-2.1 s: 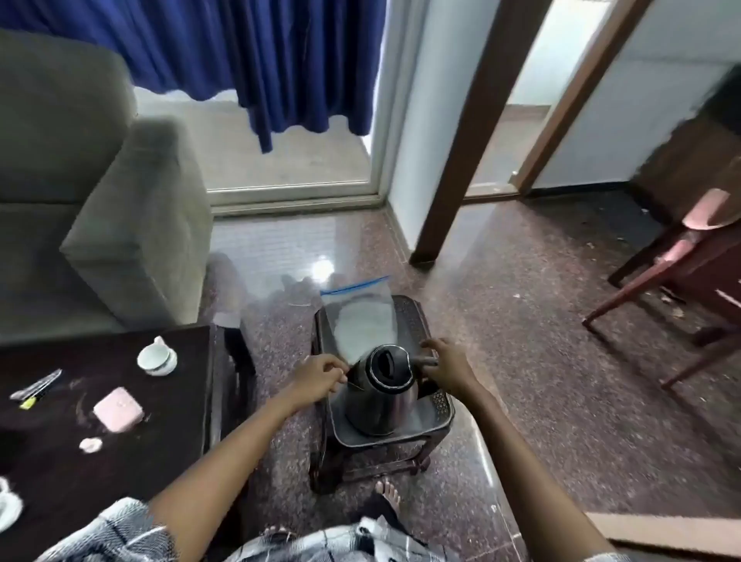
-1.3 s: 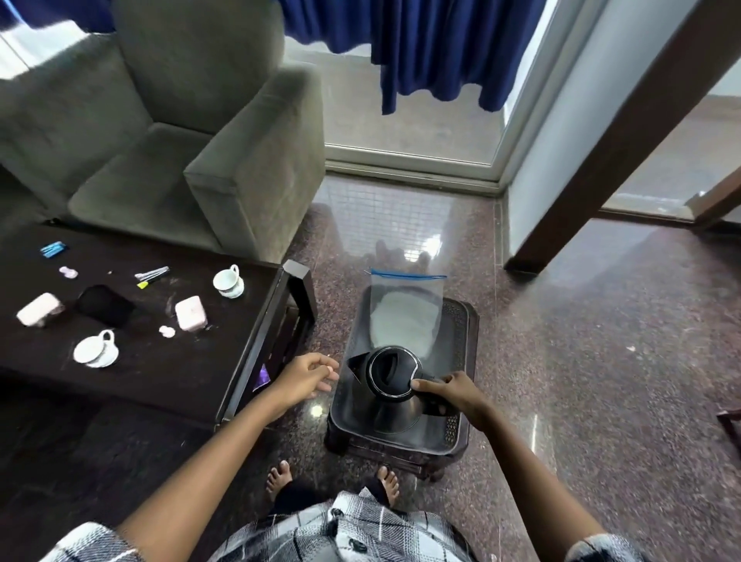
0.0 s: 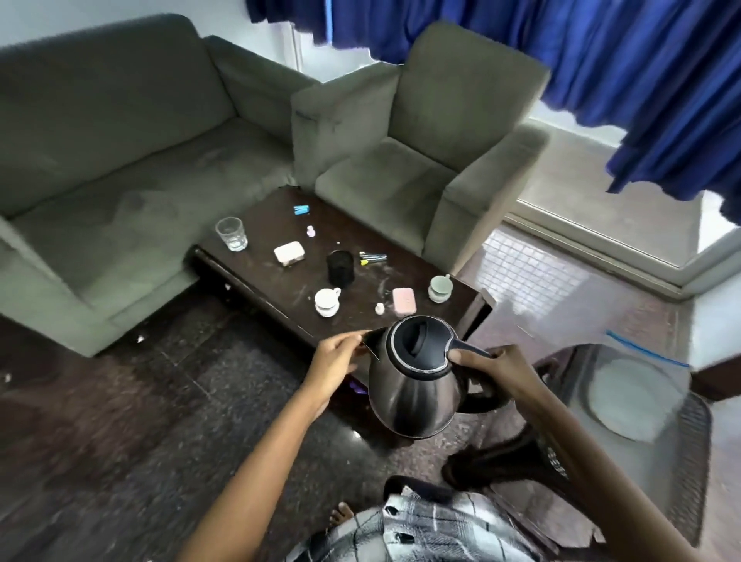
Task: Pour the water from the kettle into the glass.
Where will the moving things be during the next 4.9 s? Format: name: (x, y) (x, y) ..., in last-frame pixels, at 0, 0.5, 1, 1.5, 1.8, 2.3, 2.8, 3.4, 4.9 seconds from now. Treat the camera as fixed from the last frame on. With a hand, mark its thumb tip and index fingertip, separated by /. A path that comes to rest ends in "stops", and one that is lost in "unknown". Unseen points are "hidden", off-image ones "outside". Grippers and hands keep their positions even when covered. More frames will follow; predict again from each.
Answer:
steel kettle with black lid and handle: (417, 378) (295, 296) (226, 231) (184, 198) (198, 195) (206, 188) (212, 194) (209, 200) (208, 201)
left hand: (359, 337)/(374, 329) (254, 271)/(268, 264) (199, 216)/(213, 213) (182, 186)/(188, 184) (196, 187)/(208, 192) (202, 201)/(207, 205) (208, 228)/(230, 213) (215, 226)/(233, 212) (214, 223)/(233, 213)
right hand: (447, 350)/(480, 373) (317, 275)/(340, 292) (245, 217)/(266, 233) (203, 191)/(209, 204) (209, 190)/(217, 203) (207, 181)/(220, 202) (209, 187)/(219, 208) (208, 196)/(212, 210) (208, 194)/(212, 211)

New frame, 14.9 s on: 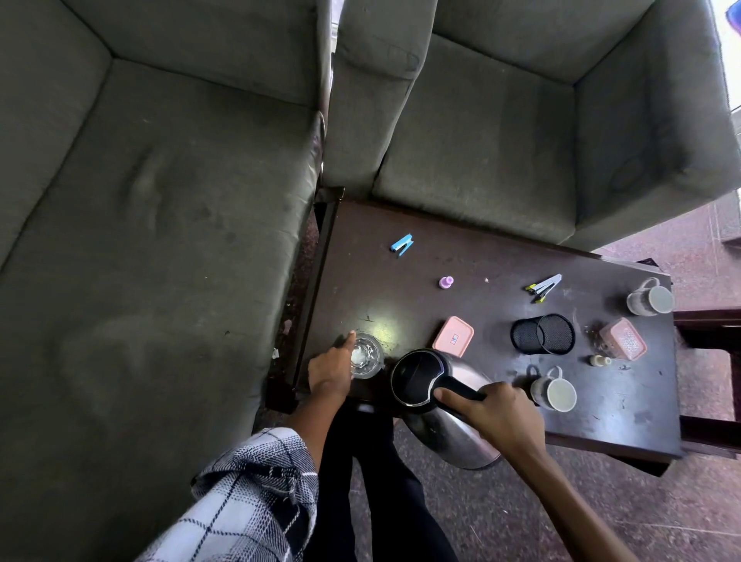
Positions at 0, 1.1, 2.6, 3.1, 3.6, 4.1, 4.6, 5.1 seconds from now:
right hand: (433, 388)/(488, 421) (434, 383)/(485, 416) (433, 384)/(486, 415) (433, 384)/(482, 413) (430, 386)/(484, 415) (433, 387)/(485, 416) (429, 388)/(478, 413) (427, 388)/(474, 409)

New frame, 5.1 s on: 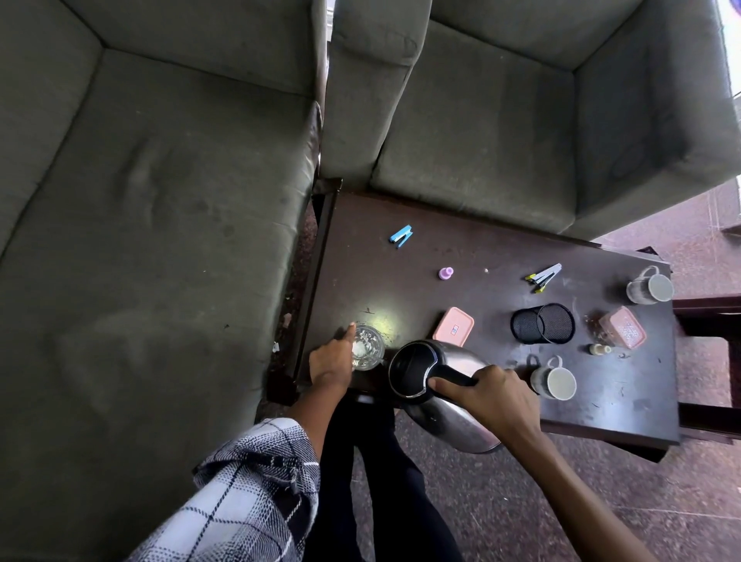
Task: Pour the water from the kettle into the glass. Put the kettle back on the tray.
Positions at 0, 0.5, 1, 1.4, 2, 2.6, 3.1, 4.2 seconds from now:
steel kettle with black lid and handle: (442, 393) (439, 390) (438, 385) (464, 404) (624, 489) outside outside outside
left hand: (336, 348)/(352, 316) (335, 349)/(351, 317) (340, 355)/(352, 319) (372, 335)/(377, 332) (498, 382)/(523, 354) outside outside outside
right hand: (429, 378)/(475, 398) (427, 373)/(476, 399) (434, 378)/(489, 414) (477, 403)/(526, 439) (694, 505)/(688, 556) outside outside outside

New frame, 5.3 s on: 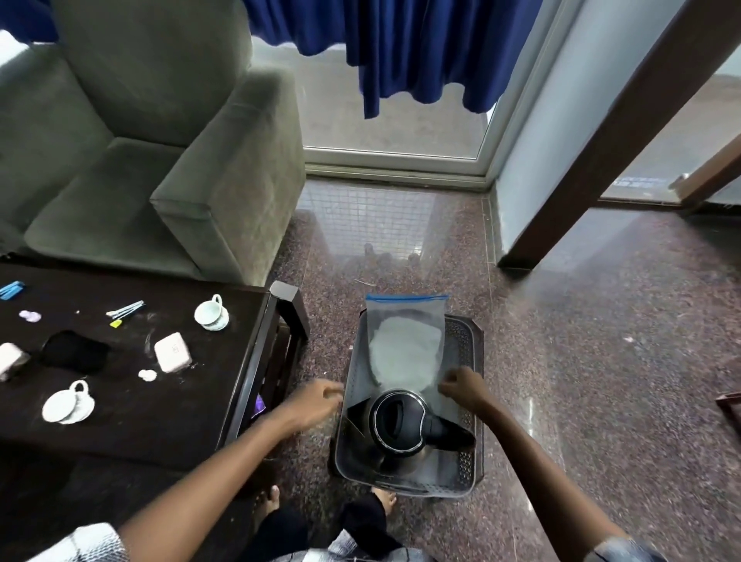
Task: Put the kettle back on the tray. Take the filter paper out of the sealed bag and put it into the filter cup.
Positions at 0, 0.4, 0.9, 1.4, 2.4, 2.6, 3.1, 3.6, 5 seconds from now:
clear zip bag with blue seal holding filter paper: (405, 342) (405, 342) (349, 309) (137, 395) outside outside outside outside outside
left hand: (343, 396)/(346, 382) (334, 362)/(342, 356) (303, 353)/(311, 335) (81, 433)/(77, 413) outside outside outside outside outside
right hand: (442, 390)/(447, 397) (419, 338)/(437, 330) (386, 305)/(382, 304) (183, 388)/(177, 389) outside outside outside outside outside

